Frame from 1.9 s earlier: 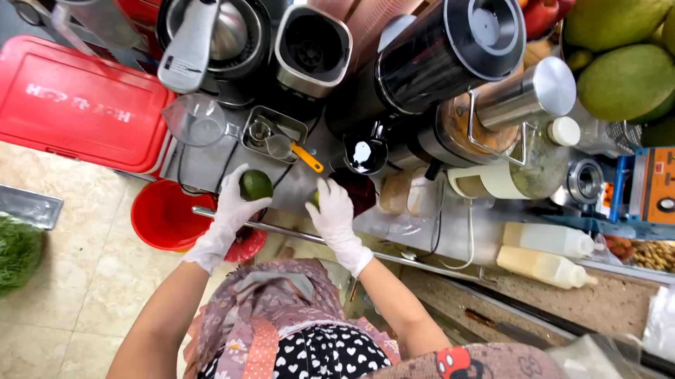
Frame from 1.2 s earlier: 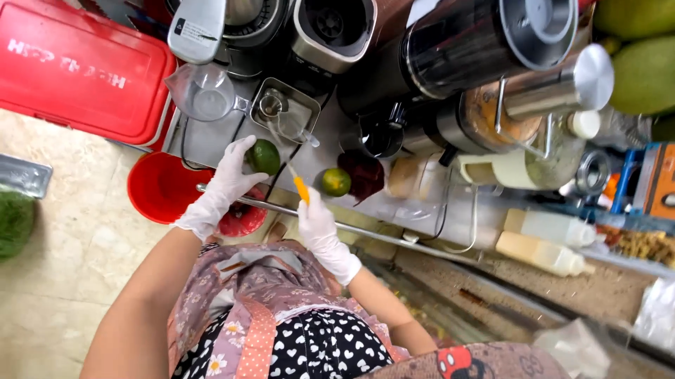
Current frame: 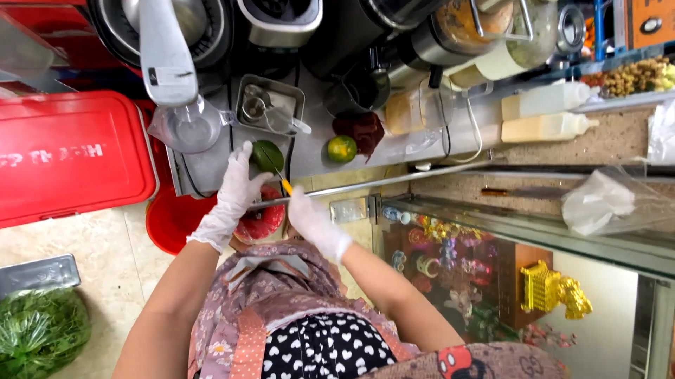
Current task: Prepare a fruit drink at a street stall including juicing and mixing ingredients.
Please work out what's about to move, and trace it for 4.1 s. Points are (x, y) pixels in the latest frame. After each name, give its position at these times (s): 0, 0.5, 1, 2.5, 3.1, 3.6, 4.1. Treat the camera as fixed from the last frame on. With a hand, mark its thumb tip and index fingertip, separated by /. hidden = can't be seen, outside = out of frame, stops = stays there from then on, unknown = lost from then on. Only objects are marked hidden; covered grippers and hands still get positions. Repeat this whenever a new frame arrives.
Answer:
knife with orange handle: (282, 179) (286, 180) (307, 204) (332, 162) (363, 191) (312, 113) (314, 122)
large green orange, first half: (267, 157) (274, 155) (284, 151) stops
small yellow-green orange: (341, 149) (341, 149) (341, 149) (324, 154) (323, 154) (330, 157) (330, 157)
citrus juicer lever arm: (166, 55) (166, 55) (166, 55) (166, 55) (166, 55) (194, 2) hidden
left hand: (269, 179)/(249, 144) (275, 175)/(255, 140) (281, 168)/(262, 134) (323, 172)/(319, 144) (321, 161)/(305, 128) (209, 86)/(187, 37) unknown
right hand: (296, 201)/(300, 198) (296, 198)/(299, 194) (318, 223)/(318, 213) (333, 182)/(339, 185) (361, 207)/(362, 202) (327, 125)/(334, 103) (348, 145)/(355, 128)

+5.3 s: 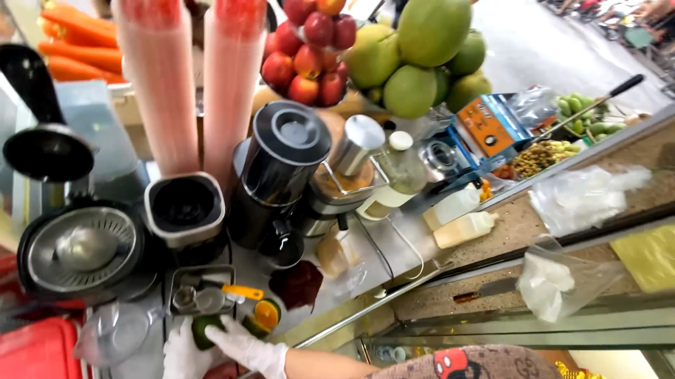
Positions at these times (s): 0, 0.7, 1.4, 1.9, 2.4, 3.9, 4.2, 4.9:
large green orange, first half: (207, 330) (181, 271) (4, 272) (8, 276) (28, 262) (26, 281) hidden hidden
large green orange, second half: hidden (154, 346) (180, 344) stops
left hand: (219, 347)/(189, 317) (168, 374)/(132, 325) (161, 372)/(120, 367) outside outside unknown
right hand: (207, 330)/(207, 323) (225, 224)/(161, 254) (25, 278)/outside (13, 282)/(27, 255) (24, 263)/(33, 251) (14, 297)/(24, 281) outside (36, 312)/(23, 289)

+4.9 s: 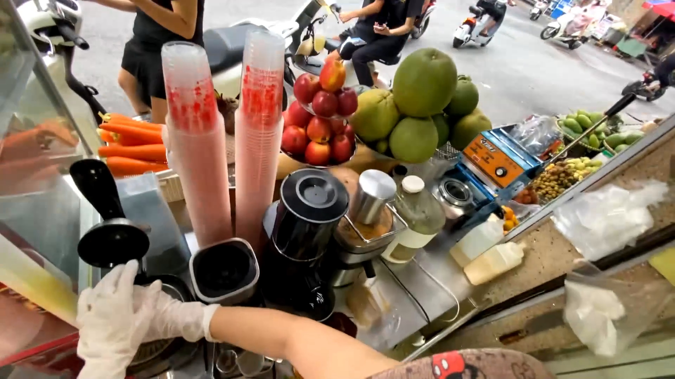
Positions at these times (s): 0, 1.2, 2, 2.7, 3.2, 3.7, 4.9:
left hand: (157, 287)/(131, 262) (179, 277)/(167, 261) (167, 272)/(155, 259) (158, 263)/(151, 254) (154, 266)/(140, 252) (152, 268)/(134, 250) (160, 274)/(148, 261)
right hand: (118, 333)/(112, 312) (148, 301)/(140, 289) (162, 302)/(160, 284) (156, 305)/(149, 284) (129, 305)/(127, 297) (133, 306)/(122, 292) (140, 301)/(133, 285)

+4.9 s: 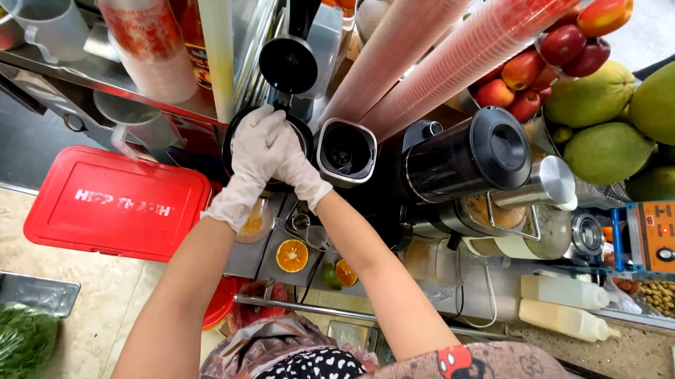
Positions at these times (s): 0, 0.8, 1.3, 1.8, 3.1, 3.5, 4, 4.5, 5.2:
left hand: (287, 133)/(282, 115) (294, 126)/(288, 111) (300, 131)/(292, 121) (296, 126)/(286, 130) (262, 151)/(259, 144) (228, 158)/(208, 133) (272, 179)/(202, 119) (272, 181)/(202, 119) (277, 177)/(227, 125)
right hand: (252, 144)/(253, 126) (259, 144)/(267, 124) (264, 140)/(270, 133) (264, 137)/(263, 133) (231, 137)/(228, 131) (232, 130)/(231, 111) (229, 129)/(232, 114) (234, 133)/(231, 118) unknown

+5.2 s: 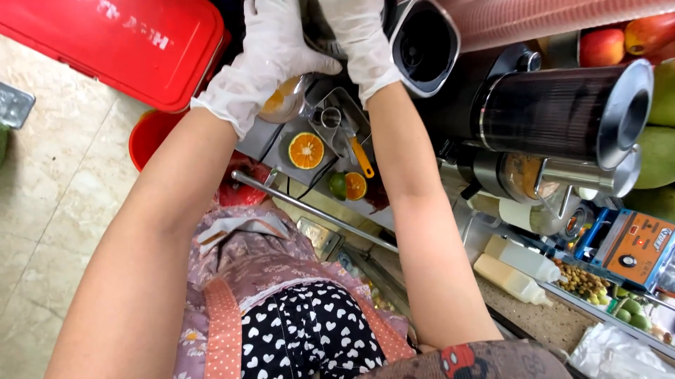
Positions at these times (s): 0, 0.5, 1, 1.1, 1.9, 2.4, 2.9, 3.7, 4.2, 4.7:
large green orange, first half: hidden hidden hidden outside outside outside outside (339, 10) hidden hidden

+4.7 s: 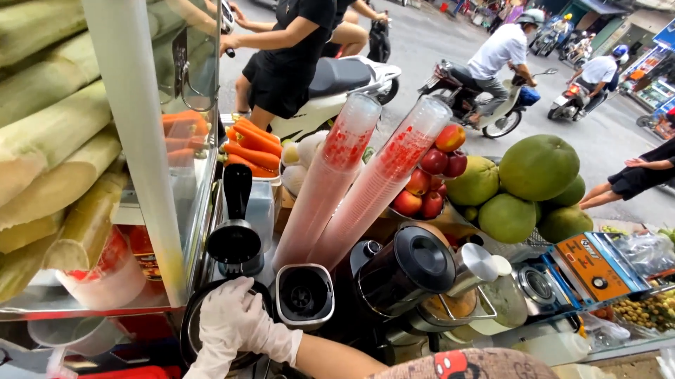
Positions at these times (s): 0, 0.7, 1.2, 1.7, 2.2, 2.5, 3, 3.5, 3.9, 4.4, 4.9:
large green orange, first half: hidden hidden hidden (207, 301) (269, 331) outside outside outside stops
large green orange, second half: outside outside outside outside outside outside outside (228, 300) hidden hidden hidden
left hand: (257, 297)/(250, 282) (243, 293)/(238, 281) (224, 293)/(209, 278) outside outside outside outside outside/(175, 369) (238, 287)/(214, 264) (269, 271)/(254, 263) (258, 274)/(249, 264)
right hand: (224, 315)/(224, 294) (218, 329)/(223, 302) (201, 322)/(200, 311) (192, 305)/(194, 301) (268, 329)/(260, 302) outside outside (217, 314)/(224, 280) (217, 320)/(215, 298) (218, 315)/(217, 298) (214, 314)/(218, 287)

